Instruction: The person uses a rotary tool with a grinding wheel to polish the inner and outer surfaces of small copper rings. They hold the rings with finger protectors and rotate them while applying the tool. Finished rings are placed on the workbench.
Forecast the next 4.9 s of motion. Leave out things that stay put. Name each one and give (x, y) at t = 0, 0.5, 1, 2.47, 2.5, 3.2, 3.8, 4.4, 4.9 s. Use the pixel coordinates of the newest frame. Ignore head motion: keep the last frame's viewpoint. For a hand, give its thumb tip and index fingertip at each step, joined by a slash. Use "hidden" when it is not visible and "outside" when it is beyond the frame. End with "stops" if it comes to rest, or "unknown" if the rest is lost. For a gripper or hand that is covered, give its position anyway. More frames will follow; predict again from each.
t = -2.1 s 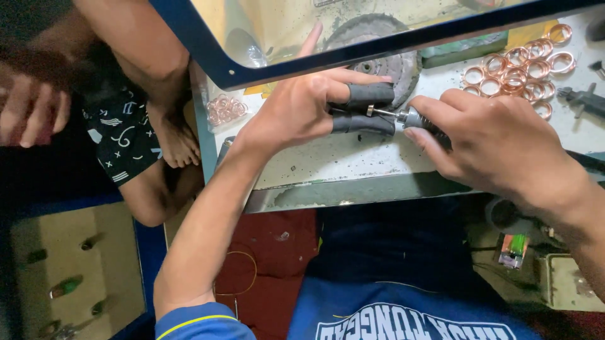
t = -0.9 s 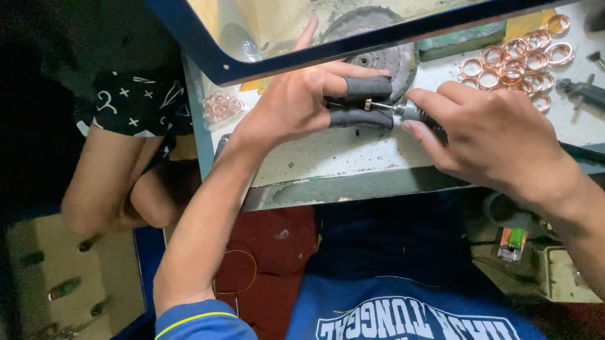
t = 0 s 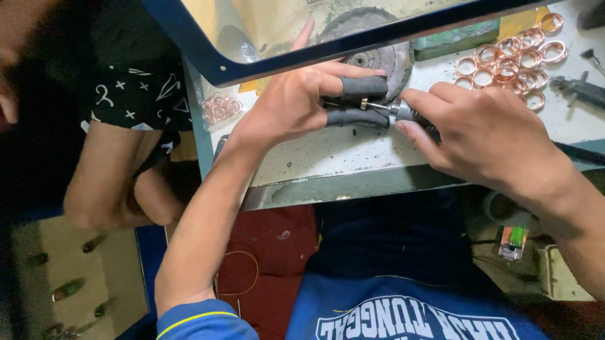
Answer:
copper ring: (364, 104) (366, 103) (367, 93) (371, 91) (371, 90) (368, 94) (365, 98) hidden hidden
left hand: (365, 112)/(377, 95) (366, 116)/(381, 91) (371, 145)/(370, 41) (331, 114)/(320, 105) (334, 120)/(318, 115) (341, 122)/(344, 93) (380, 117)/(363, 88) (351, 95)/(368, 96) (359, 93)/(374, 94)

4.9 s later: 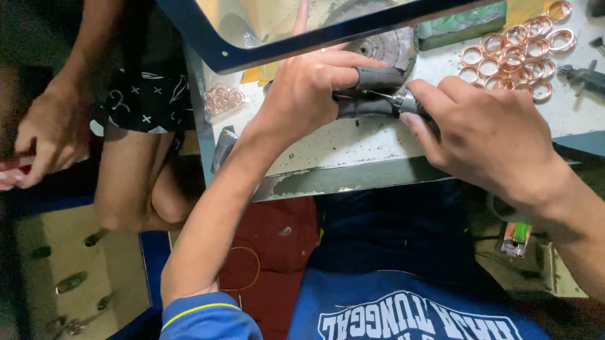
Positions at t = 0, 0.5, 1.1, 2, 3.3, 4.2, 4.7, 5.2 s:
rotary tool with grinding wheel: (408, 103) (411, 106) (449, 115) (450, 115) (441, 127) (451, 127) (473, 124) (492, 127)
small plastic bag of copper rings: (223, 99) (223, 99) (223, 99) (223, 99) (223, 99) (223, 99) (223, 99) (206, 94)
left hand: (362, 84)/(377, 83) (359, 81)/(378, 81) (354, 81)/(373, 72) (323, 154)/(297, 164) (384, 199)/(414, 153) (365, 191)/(413, 156) (328, 169)/(313, 154) (272, 122)/(245, 137)
right hand: (408, 118)/(421, 83) (412, 121)/(420, 84) (437, 134)/(451, 94) (442, 130)/(452, 89) (411, 161)/(409, 131) (417, 162)/(421, 119) (433, 148)/(436, 124) (453, 148)/(460, 129)

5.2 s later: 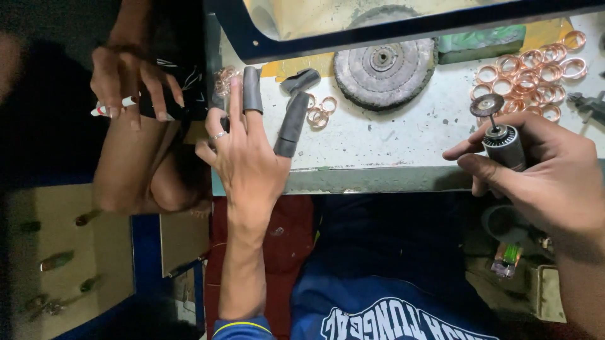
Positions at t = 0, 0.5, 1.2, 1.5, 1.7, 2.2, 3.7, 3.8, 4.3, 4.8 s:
rotary tool with grinding wheel: (503, 145) (499, 146) (496, 147) (495, 146) (492, 148) (479, 151) (537, 142) (540, 143) (534, 141) (511, 137)
black tapered rubber finger sleeve: (225, 125) (222, 127) (218, 71) (200, 110) (204, 123) (269, 145) (473, 179) (480, 182) (481, 179) (447, 159)
black rubber finger sleeve: hidden hidden hidden hidden hidden hidden hidden hidden (337, 188) (231, 144)
small plastic bag of copper rings: (228, 84) (224, 77) (216, 50) (216, 50) (216, 50) (216, 50) hidden hidden hidden hidden
left hand: (289, 119)/(259, 131) (296, 119)/(248, 88) (252, 111)/(224, 72) (237, 148)/(213, 103) (247, 145)/(220, 112) (323, 185)/(288, 138) (332, 210)/(351, 212) (335, 210)/(354, 210) (319, 202)/(325, 202) (251, 148)/(234, 151)
right hand: (464, 161)/(472, 144) (461, 163)/(470, 143) (460, 165)/(468, 143) (460, 164)/(467, 142) (453, 170)/(464, 144) (444, 172)/(454, 155) (491, 171)/(506, 147) (493, 172)/(508, 150) (489, 176)/(501, 149) (471, 165)/(483, 141)

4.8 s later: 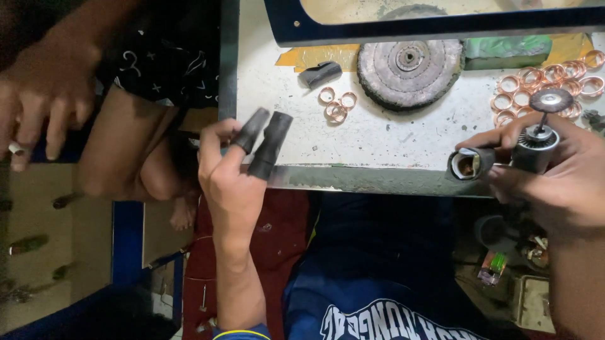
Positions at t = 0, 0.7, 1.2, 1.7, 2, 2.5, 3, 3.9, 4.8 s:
rotary tool with grinding wheel: (535, 146) (517, 153) (518, 154) (518, 163) (512, 169) (507, 176) (501, 171) (522, 158) (521, 158)
black tapered rubber finger sleeve: (473, 163) (455, 164) (453, 160) (454, 166) (455, 172) (444, 175) (439, 164) hidden hidden
black rubber finger sleeve: (251, 130) (249, 66) (268, 62) stops
left hand: (271, 137)/(252, 138) (244, 90)/(249, 90) (270, 105)/(251, 99) (423, 211)/(428, 165) (427, 214)/(433, 177) (394, 206)/(426, 184) (431, 204)/(449, 164) (401, 204)/(395, 171) (428, 198)/(433, 169)
right hand: (491, 172)/(506, 149) (474, 179)/(485, 156) (471, 176)/(488, 157) (471, 179)/(492, 167) (469, 182)/(483, 167) (468, 190)/(481, 175) (459, 185)/(464, 151) (477, 175)/(489, 158) (476, 175)/(489, 158)

